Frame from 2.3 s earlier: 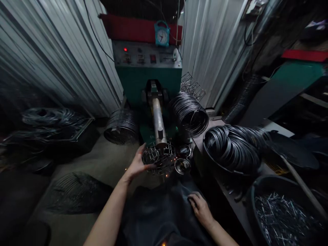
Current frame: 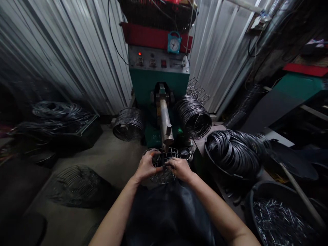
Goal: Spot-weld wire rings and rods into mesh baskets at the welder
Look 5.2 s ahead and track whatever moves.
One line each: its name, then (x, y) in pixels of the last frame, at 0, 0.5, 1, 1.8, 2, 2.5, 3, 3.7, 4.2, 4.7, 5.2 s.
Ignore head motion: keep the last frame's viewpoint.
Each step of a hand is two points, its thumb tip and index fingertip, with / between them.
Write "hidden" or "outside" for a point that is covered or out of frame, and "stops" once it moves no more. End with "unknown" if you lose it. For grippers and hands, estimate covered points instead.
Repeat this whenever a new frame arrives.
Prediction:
round wire mesh basket: (164, 164) (162, 161) (164, 157) (158, 157) (157, 156) (159, 176) (167, 176) (166, 165) (166, 168) (166, 161) (164, 158)
left hand: (161, 168)/(160, 154) (162, 161)/(159, 149) (162, 158)/(157, 147) (155, 163)/(144, 150) (154, 163)/(144, 151) (156, 184)/(150, 165) (162, 181)/(161, 165) (162, 167)/(161, 154) (162, 166)/(163, 155) (163, 159)/(162, 148) (161, 155)/(157, 144)
right hand: (168, 167)/(164, 165) (168, 160)/(165, 155) (184, 180)/(183, 180) (191, 186)/(190, 184) (189, 192)/(188, 190) (170, 186)/(167, 183) (171, 182)/(165, 178) (169, 168)/(165, 167) (168, 166)/(164, 166) (176, 170)/(176, 165) (190, 183)/(188, 181)

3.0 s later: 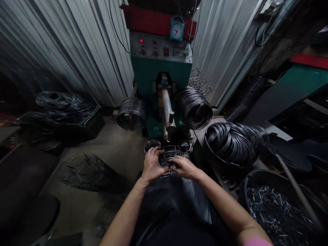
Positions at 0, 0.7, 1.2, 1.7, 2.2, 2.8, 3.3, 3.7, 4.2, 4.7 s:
round wire mesh basket: (170, 160) (167, 154) (168, 156) (169, 151) (168, 147) (164, 147) (164, 147) (166, 149) (164, 160) (106, 210)
left hand: (164, 166)/(163, 152) (164, 154)/(163, 142) (164, 153)/(165, 143) (165, 147)/(164, 137) (164, 143)/(160, 133) (155, 143)/(147, 135) (159, 130)/(158, 128) (156, 128)/(157, 125) (150, 156)/(153, 156) (69, 226)/(80, 222)
right hand: (172, 167)/(167, 163) (171, 155)/(167, 154) (170, 153)/(166, 153) (177, 157)/(178, 152) (190, 169)/(188, 167) (191, 168)/(189, 166) (170, 128)/(170, 130) (170, 128)/(169, 130) (170, 132)/(172, 135) (162, 152)/(165, 154)

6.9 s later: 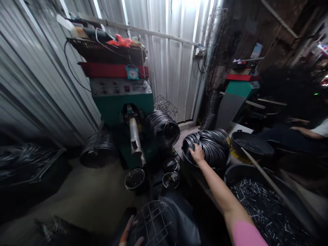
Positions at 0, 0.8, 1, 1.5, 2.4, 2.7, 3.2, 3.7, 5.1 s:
round wire mesh basket: (155, 224) (155, 224) (155, 224) (155, 224) (155, 224) (153, 232) (152, 230) (152, 231) (148, 237)
large metal wire ring: (192, 148) (171, 137) (175, 133) (188, 158) (176, 185) (135, 232) (147, 235) (148, 232) (146, 239)
thin metal wire ring: hidden hidden hidden (98, 157) (51, 224) outside outside outside outside
right hand: (190, 149)/(193, 145) (167, 134)/(168, 136) (174, 127)/(174, 129) (189, 152)/(191, 153) (182, 175)/(180, 169) (160, 189)/(157, 187) (163, 203)/(164, 201) (166, 206)/(163, 202) (167, 214)/(165, 205)

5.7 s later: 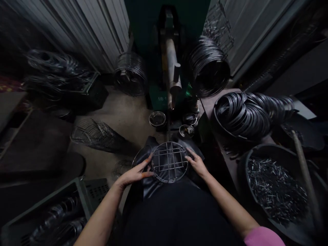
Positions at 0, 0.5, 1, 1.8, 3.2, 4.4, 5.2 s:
round wire mesh basket: (170, 162) (170, 164) (170, 163) (170, 162) (171, 162) (173, 167) (178, 138)
thin metal wire ring: (146, 166) (146, 168) (118, 140) (170, 162) (171, 162) (173, 167) hidden
left hand: (155, 174)/(154, 154) (165, 179)/(153, 154) (100, 143)/(101, 145) (155, 156)/(154, 149) (160, 144)/(152, 134) (177, 152)/(176, 150) (171, 146)/(171, 127)
right hand: (186, 157)/(184, 149) (188, 155)/(190, 147) (193, 146)/(191, 142) (185, 151)/(181, 145) (195, 145)/(195, 142) (201, 147)/(198, 145) (189, 151)/(189, 142)

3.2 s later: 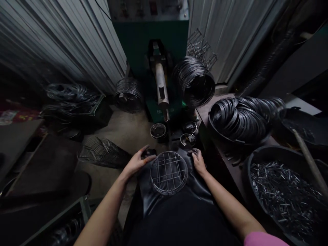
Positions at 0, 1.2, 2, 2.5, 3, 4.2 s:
round wire mesh basket: (169, 172) (170, 176) (171, 148) (170, 144) (168, 138) (167, 128)
left hand: (156, 154)/(149, 145) (173, 161)/(173, 159) (165, 156)/(164, 137) (165, 151)/(164, 135) (163, 143)/(161, 129) (165, 130)/(162, 119)
right hand: (192, 152)/(193, 149) (198, 154)/(195, 152) (183, 159)/(182, 151) (173, 149)/(167, 149) (171, 144)/(166, 143) (169, 128)/(167, 129)

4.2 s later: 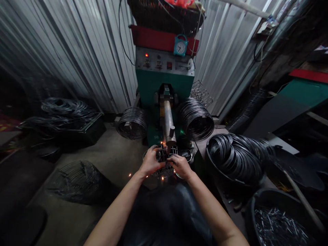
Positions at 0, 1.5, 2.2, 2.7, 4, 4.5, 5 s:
round wire mesh basket: (166, 161) (164, 157) (165, 176) (166, 176) (164, 162) (164, 161) (164, 160)
left hand: (163, 164)/(162, 151) (159, 164)/(151, 145) (161, 186)/(159, 166) (161, 182)/(160, 166) unknown
right hand: (168, 162)/(166, 162) (187, 198)/(185, 197) (174, 180)/(171, 175) (170, 185)/(165, 179) (169, 162)/(167, 158) (183, 190)/(180, 187) (186, 196)/(182, 195)

